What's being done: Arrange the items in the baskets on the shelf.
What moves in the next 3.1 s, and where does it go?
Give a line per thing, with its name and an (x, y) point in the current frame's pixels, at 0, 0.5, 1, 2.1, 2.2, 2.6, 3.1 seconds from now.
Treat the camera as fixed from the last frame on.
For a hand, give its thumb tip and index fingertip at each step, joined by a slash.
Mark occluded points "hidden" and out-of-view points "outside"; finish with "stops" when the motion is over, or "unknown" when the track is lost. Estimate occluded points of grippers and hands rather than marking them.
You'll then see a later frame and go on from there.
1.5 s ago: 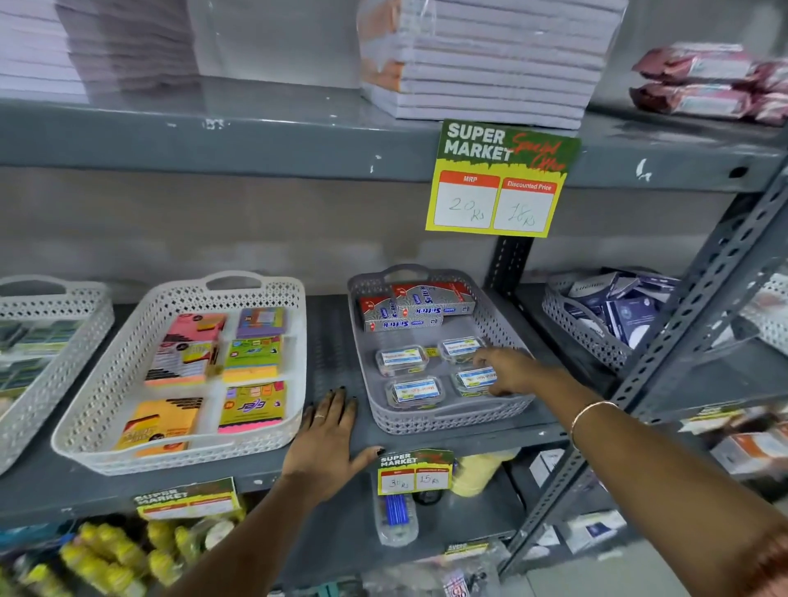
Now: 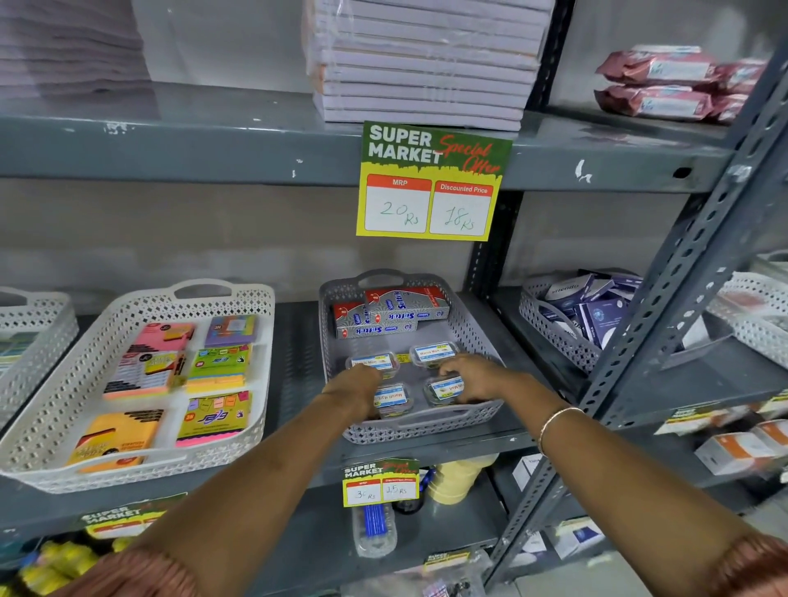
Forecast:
small clear plastic box with blue and white label: (446, 389) (429, 391) (411, 392) hidden hidden hidden hidden
left hand: (379, 408)/(378, 383) (217, 366)/(208, 343) (127, 445)/(138, 409) unknown
right hand: (455, 398)/(442, 373) (290, 357)/(288, 331) (221, 427)/(224, 400) outside outside outside outside

